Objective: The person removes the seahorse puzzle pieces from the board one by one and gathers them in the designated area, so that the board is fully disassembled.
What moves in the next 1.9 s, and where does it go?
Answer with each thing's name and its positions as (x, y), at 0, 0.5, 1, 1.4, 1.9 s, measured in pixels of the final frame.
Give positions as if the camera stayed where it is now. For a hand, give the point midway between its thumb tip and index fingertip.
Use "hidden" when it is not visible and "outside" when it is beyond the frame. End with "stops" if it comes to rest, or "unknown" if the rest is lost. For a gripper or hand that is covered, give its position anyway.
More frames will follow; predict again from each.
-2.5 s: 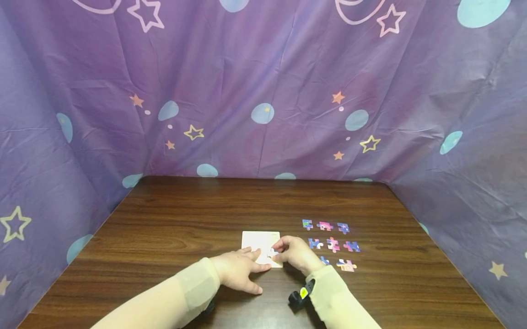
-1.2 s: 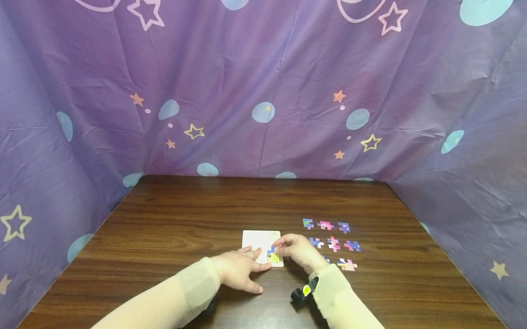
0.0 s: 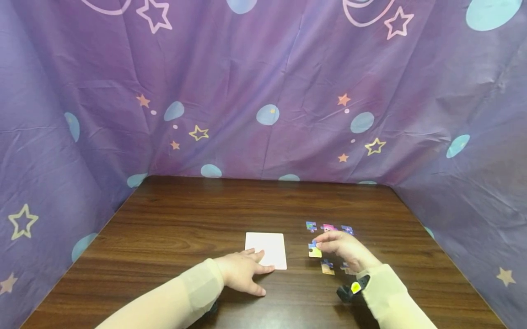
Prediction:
blue and yellow puzzle piece: (315, 250) (339, 254) (355, 256) (366, 260) (372, 267)
right hand: (321, 242) (344, 247) (360, 248) (370, 252) (378, 260)

